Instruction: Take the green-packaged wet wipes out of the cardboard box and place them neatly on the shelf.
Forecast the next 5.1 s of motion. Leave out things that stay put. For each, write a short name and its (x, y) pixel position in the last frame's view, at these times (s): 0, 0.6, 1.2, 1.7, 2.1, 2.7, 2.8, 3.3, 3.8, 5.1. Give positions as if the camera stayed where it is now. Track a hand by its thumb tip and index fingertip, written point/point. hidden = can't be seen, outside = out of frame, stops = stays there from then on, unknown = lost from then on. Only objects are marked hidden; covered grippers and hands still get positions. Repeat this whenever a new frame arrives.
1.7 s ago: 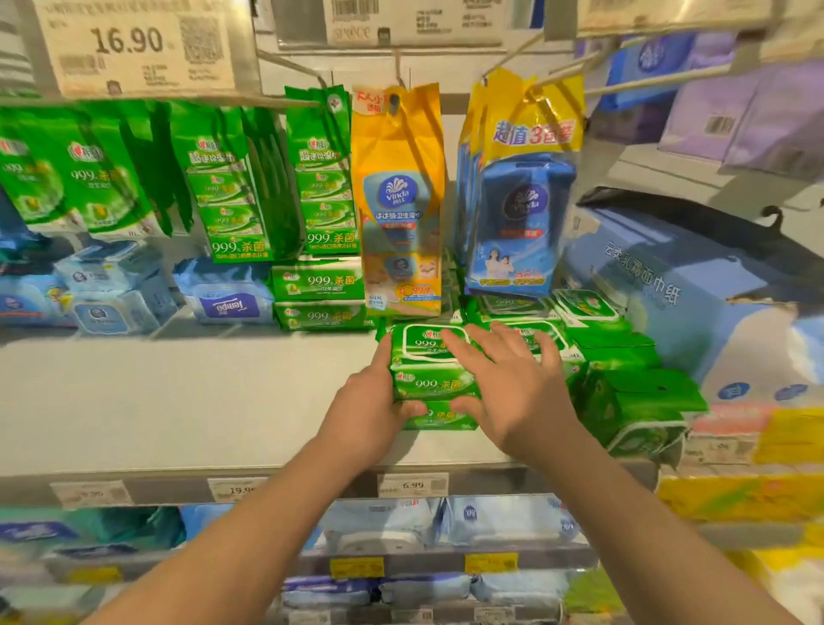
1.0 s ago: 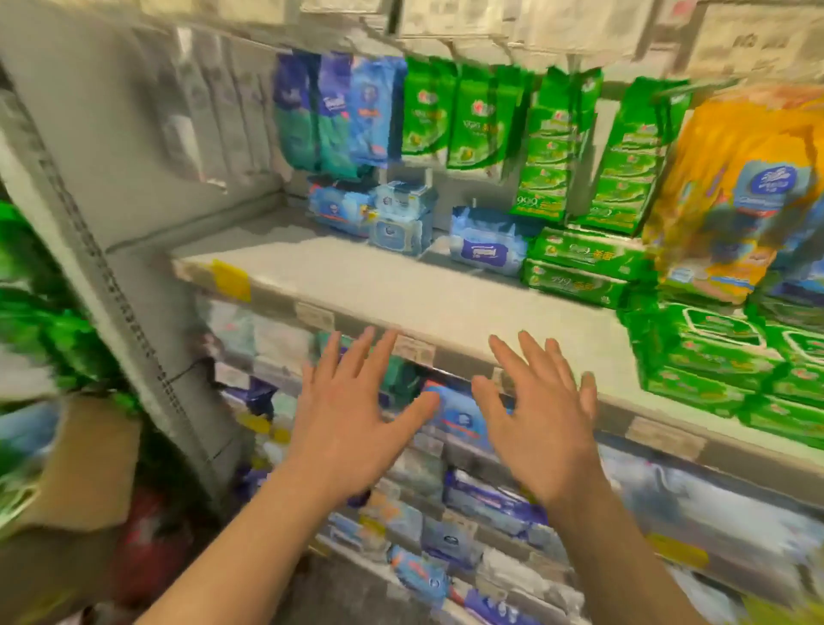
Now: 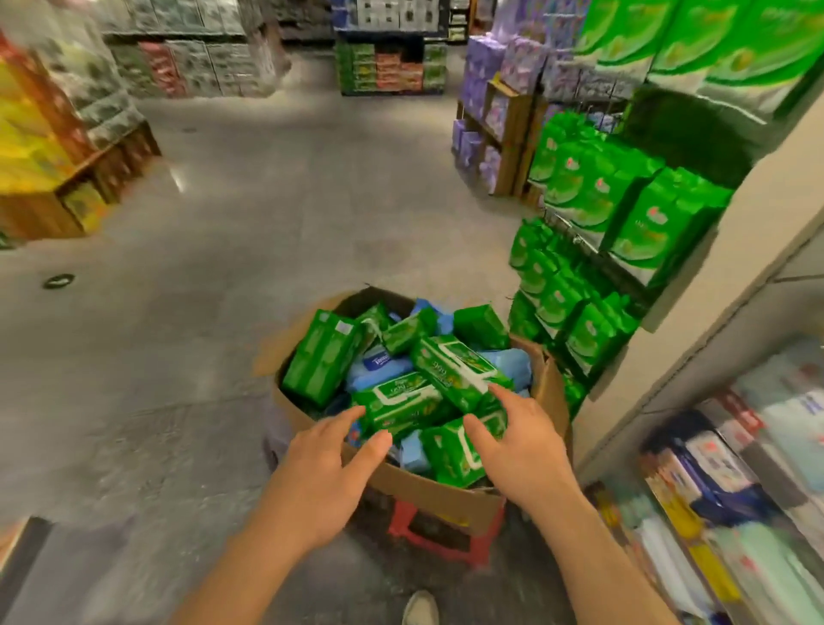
green wet wipes pack with white lid: (460, 371) (451, 363) (446, 358) (482, 388) (721, 549) hidden hidden hidden hidden hidden
left hand: (385, 433)/(365, 401) (408, 351)/(400, 361) (410, 357)/(405, 360) (500, 394)/(483, 389) (745, 528)/(698, 477) unknown
right hand: (466, 412)/(490, 381) (441, 367)/(476, 341) (439, 383)/(472, 325) (469, 424)/(527, 357) outside unknown

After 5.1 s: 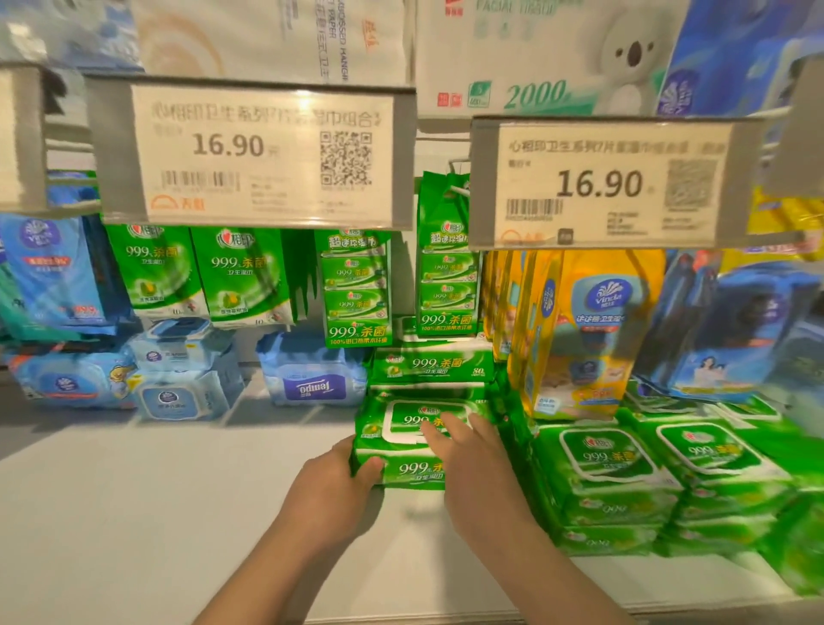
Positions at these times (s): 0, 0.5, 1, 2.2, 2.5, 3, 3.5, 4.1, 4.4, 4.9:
left hand: (376, 452)/(371, 437) (388, 430)/(382, 434) (366, 496)/(308, 451) unknown
right hand: (465, 468)/(426, 413) (472, 449)/(434, 401) (390, 492)/(398, 442) unknown

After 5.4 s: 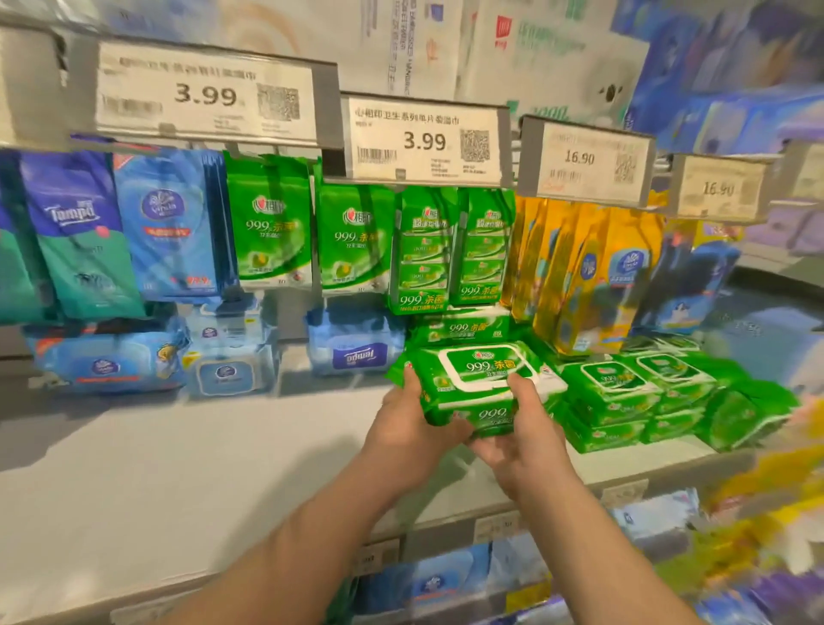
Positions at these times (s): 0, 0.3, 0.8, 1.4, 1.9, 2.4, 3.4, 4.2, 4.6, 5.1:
green wet wipes pack with white lid: (479, 384) (484, 361) (467, 345) (462, 337) stops
green wet wipes pack with white lid: hidden hidden hidden hidden hidden hidden hidden hidden (380, 560) (520, 428)
left hand: (472, 427)/(446, 374) (468, 378)/(452, 353) (463, 353)/(423, 322) (315, 519)/(237, 481) unknown
right hand: (500, 376)/(490, 386) (497, 343)/(486, 354) (500, 357)/(501, 363) (337, 455)/(319, 440) unknown

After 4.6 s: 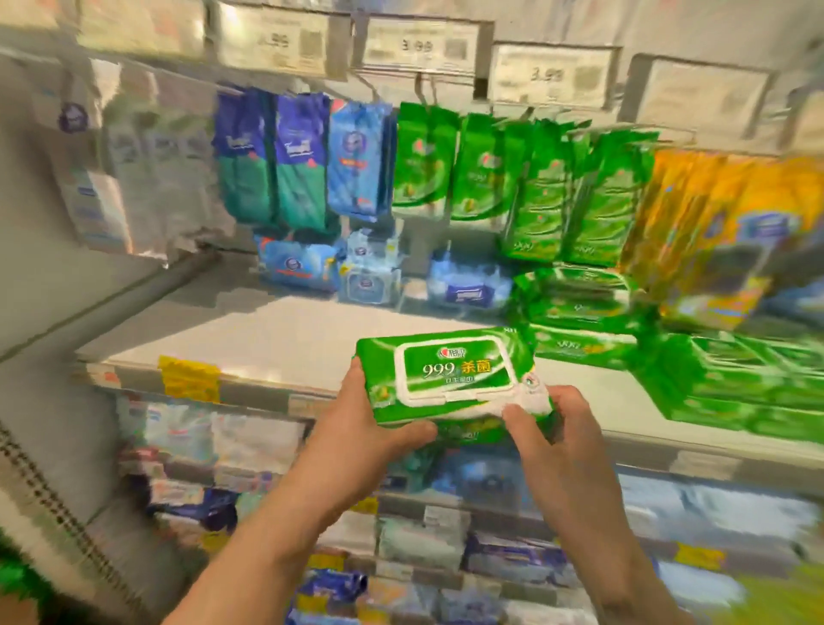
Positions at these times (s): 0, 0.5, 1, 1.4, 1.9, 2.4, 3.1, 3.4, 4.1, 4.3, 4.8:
green wet wipes pack with white lid: (453, 384) (597, 367) (594, 361) (596, 375) stops
left hand: (431, 438)/(408, 368) (583, 392)/(555, 354) (582, 389)/(558, 350) (538, 373)/(490, 337) outside unknown
right hand: (507, 403)/(518, 404) (612, 383)/(635, 380) (608, 402)/(634, 367) (570, 406)/(582, 379) outside unknown

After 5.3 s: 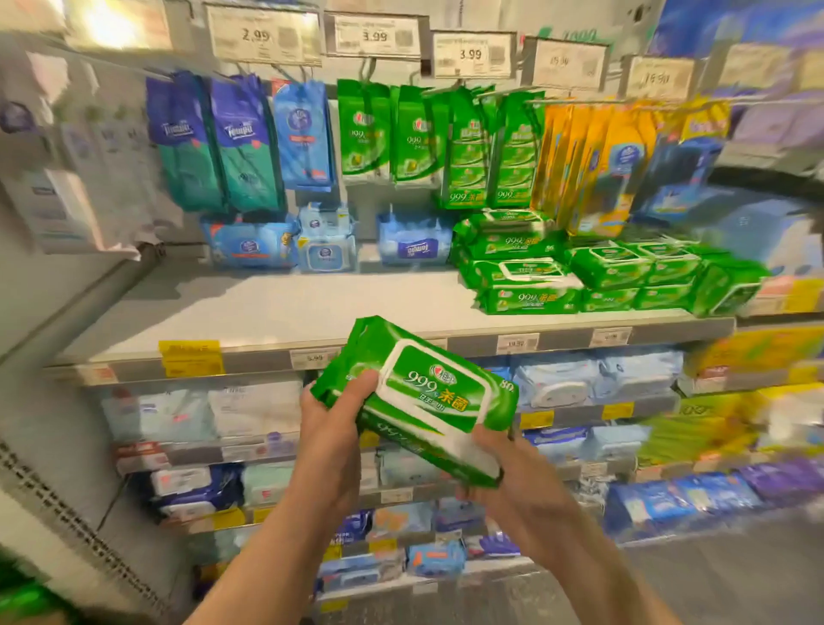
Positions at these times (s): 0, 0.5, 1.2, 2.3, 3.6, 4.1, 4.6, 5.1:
green wet wipes pack with white lid: (418, 399) (518, 287) (532, 259) (533, 251) (522, 252) stops
left hand: (378, 376)/(353, 372) (470, 278)/(477, 268) (508, 236)/(492, 256) (507, 246)/(504, 230) (384, 308)/(337, 301) outside unknown
right hand: (469, 432)/(459, 414) (536, 288)/(564, 277) (571, 262)/(600, 256) (597, 267)/(595, 279) (398, 332)/(385, 329) outside outside outside

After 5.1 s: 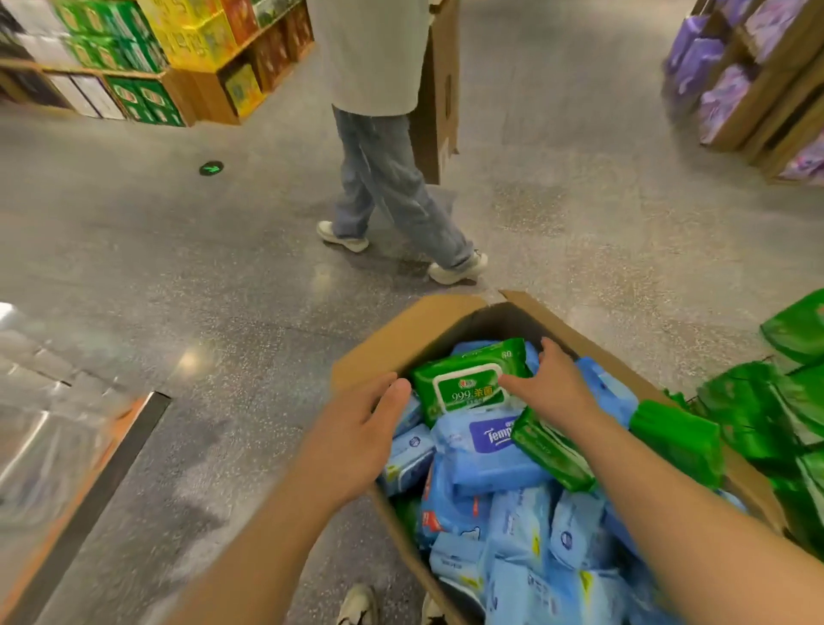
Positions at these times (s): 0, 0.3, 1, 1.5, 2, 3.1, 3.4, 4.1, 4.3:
green wet wipes pack with white lid: (471, 381) (469, 381) (427, 390) outside hidden hidden hidden hidden hidden
left hand: (403, 380)/(402, 409) (377, 370)/(389, 373) (313, 415)/(323, 394) outside/(711, 542) unknown
right hand: (497, 379)/(546, 341) (482, 381)/(503, 362) (453, 423)/(445, 358) unknown

